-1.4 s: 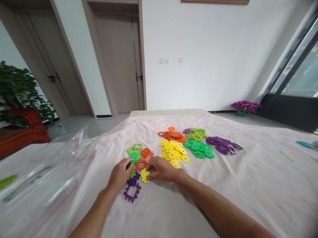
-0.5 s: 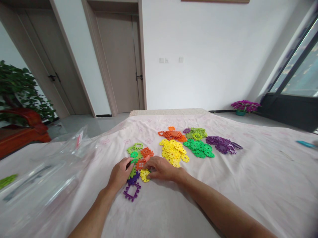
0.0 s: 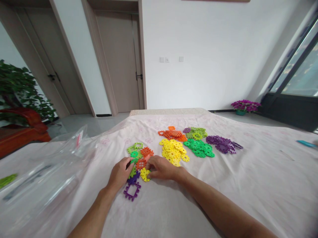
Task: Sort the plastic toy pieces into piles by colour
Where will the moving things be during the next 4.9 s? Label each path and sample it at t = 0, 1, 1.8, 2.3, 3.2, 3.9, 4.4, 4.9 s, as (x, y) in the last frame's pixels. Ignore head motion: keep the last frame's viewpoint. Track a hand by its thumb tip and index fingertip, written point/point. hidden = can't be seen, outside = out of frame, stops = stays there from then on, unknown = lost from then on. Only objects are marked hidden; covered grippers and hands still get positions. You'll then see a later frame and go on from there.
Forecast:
yellow gear disc: (146, 176) (148, 161) hidden hidden hidden hidden hidden hidden
yellow gear disc: (144, 172) (144, 172) (144, 172) (144, 172) (144, 172) (144, 172) (143, 171) (149, 160)
green gear disc: (134, 161) (138, 164) (137, 160) (143, 165) (183, 136) hidden hidden hidden
left hand: (133, 163)/(135, 160) (136, 165)/(140, 163) (135, 164)/(137, 155) (140, 167)/(140, 153) (139, 166)/(143, 163) (136, 165)/(140, 162) (131, 162)/(134, 159) (131, 162)/(134, 160)
right hand: (149, 177)/(149, 171) (152, 161)/(151, 161) (160, 149)/(158, 149) (146, 167)/(143, 164) (186, 135)/(186, 138) (165, 148)/(162, 148) (142, 178)/(142, 169) (152, 159)/(150, 159)

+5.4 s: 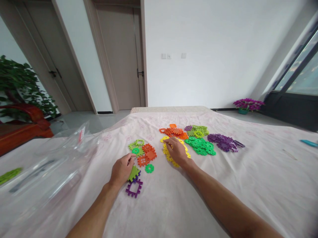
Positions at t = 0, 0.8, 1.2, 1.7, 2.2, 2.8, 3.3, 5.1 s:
lime green square tile: (134, 173) (140, 168) (170, 135) (190, 130) (190, 130) hidden hidden hidden
right hand: (167, 144)/(163, 143) (145, 166)/(145, 168) (174, 136)/(174, 139) (181, 134)/(182, 132) (170, 141)/(166, 140) (193, 124)/(192, 124) (192, 127)/(196, 128) (195, 133)/(195, 133)

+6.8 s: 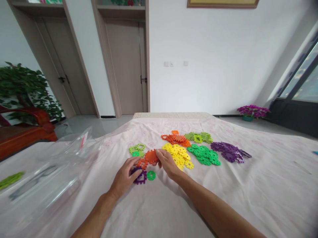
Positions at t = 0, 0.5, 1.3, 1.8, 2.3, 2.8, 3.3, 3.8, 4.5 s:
orange square tile: (152, 157) (171, 139) hidden hidden hidden hidden hidden hidden hidden
orange square frame: (149, 156) (149, 156) (149, 159) (156, 140) stops
orange square frame: hidden (153, 159) (153, 159) (153, 159) (151, 160) (152, 158) (154, 148) stops
orange window tile: (142, 163) (142, 163) (142, 163) (142, 163) (142, 163) (142, 163) (142, 163) (144, 164) (154, 147)
left hand: (139, 168)/(140, 158) (137, 168)/(141, 167) (137, 168)/(142, 167) (137, 169)/(142, 167) (137, 169)/(142, 167) (137, 169)/(142, 168) (136, 168)/(140, 166) (138, 171)/(144, 165) (134, 166)/(139, 165)
right hand: (157, 149)/(154, 159) (168, 144)/(170, 143) (150, 161)/(151, 163) (161, 147)/(161, 142) (150, 163)/(153, 162) (156, 152)/(157, 160) (156, 157)/(153, 153) (146, 170)/(145, 163) (154, 150)/(155, 146)

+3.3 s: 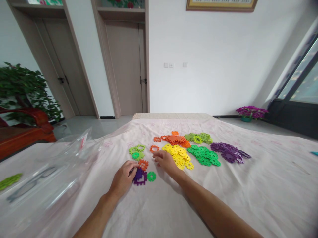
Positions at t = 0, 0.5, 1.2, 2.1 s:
orange square frame: (155, 149) (155, 149) (153, 149) (162, 142)
orange window tile: (143, 165) (145, 165) (155, 148) hidden
left hand: (136, 169)/(141, 167) (139, 172)/(144, 166) (135, 167)/(139, 166) (131, 165)/(134, 159)
right hand: (156, 158)/(153, 154) (146, 171)/(145, 163) (155, 151)/(155, 147) (155, 158)/(152, 151)

